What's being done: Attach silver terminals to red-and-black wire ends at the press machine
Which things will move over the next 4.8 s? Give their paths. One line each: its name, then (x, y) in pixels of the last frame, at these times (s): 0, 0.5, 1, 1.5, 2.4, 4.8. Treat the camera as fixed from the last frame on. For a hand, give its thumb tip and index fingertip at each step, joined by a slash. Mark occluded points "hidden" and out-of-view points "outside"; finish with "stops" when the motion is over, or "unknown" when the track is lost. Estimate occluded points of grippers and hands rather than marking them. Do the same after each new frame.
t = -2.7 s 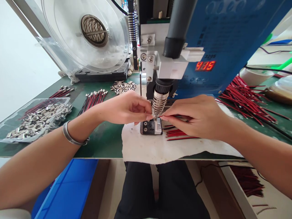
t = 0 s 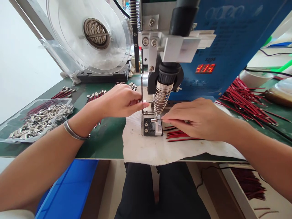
left hand: (146, 105)/(127, 106) (146, 105)/(128, 107) (146, 105)/(128, 107) (146, 105)/(127, 106) (146, 105)/(127, 107) (77, 98)/(63, 111)

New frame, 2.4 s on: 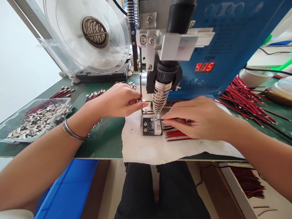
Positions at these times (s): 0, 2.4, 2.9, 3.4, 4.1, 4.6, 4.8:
small silver terminal: hidden hidden hidden hidden (130, 128) (145, 124) (144, 124)
left hand: (145, 104)/(126, 106) (76, 98)/(62, 111) (39, 119)/(21, 126) (45, 121)/(28, 125) (129, 128)/(125, 135) (142, 123)/(140, 131) (140, 126)/(140, 131)

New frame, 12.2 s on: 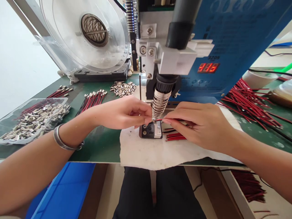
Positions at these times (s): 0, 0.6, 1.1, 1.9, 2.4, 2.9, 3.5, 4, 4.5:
left hand: (145, 123)/(141, 127) (148, 125)/(143, 129) (149, 125)/(144, 133) (143, 105)/(122, 107) stops

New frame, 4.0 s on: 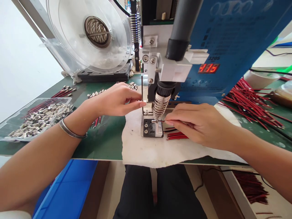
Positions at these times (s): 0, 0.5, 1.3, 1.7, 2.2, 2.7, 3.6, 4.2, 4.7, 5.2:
red-and-black wire: (183, 122) (182, 123) (171, 134) (96, 139) (92, 114) hidden hidden hidden hidden hidden
small silver terminal: (154, 121) (154, 121) (148, 112) (98, 117) hidden hidden hidden hidden hidden hidden
small silver terminal: hidden hidden hidden hidden hidden hidden hidden (61, 103) (135, 124) (146, 131)
left hand: (143, 105)/(126, 107) (144, 105)/(126, 107) (203, 161)/(186, 171) (102, 122)/(96, 143) (93, 106)/(92, 117) (89, 104)/(83, 115) (49, 119)/(44, 115) (58, 105)/(56, 107) (135, 127)/(132, 132) (140, 133)/(138, 140)

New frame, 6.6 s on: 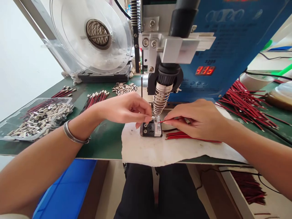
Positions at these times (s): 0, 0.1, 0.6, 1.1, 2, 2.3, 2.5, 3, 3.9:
left hand: (147, 122)/(144, 129) (147, 123)/(144, 129) (147, 121)/(145, 127) (149, 122)/(141, 128) (151, 124)/(139, 128) (150, 124)/(137, 127) (150, 124)/(137, 126) (150, 124)/(138, 126) (153, 122)/(141, 127)

